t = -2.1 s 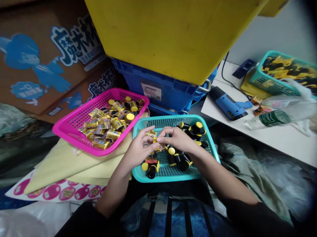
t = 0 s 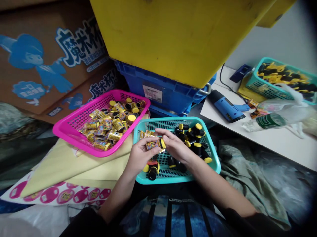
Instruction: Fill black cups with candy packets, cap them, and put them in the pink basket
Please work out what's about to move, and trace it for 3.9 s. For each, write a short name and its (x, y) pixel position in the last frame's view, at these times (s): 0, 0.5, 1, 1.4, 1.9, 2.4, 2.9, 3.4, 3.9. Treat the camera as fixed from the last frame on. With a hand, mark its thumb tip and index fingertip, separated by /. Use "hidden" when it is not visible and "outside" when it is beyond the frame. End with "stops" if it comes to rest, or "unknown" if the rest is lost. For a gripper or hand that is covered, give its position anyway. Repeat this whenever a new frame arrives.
black cup with yellow cap: hidden hidden hidden hidden hidden hidden hidden (167, 132) (174, 140)
left hand: (161, 148)/(157, 140) (159, 148)/(156, 140) (115, 133)/(111, 122) (124, 138)/(126, 131) (151, 138)/(148, 130) (157, 137)/(151, 127) (153, 136)/(150, 131) (150, 136)/(149, 133) (152, 137)/(152, 135)
right hand: (163, 139)/(154, 136) (166, 130)/(152, 135) (160, 143)/(160, 140) (155, 139)/(158, 135) (155, 140)/(155, 136) (157, 134)/(162, 140) (169, 155)/(166, 149) (173, 131)/(169, 126) (169, 130)/(165, 136)

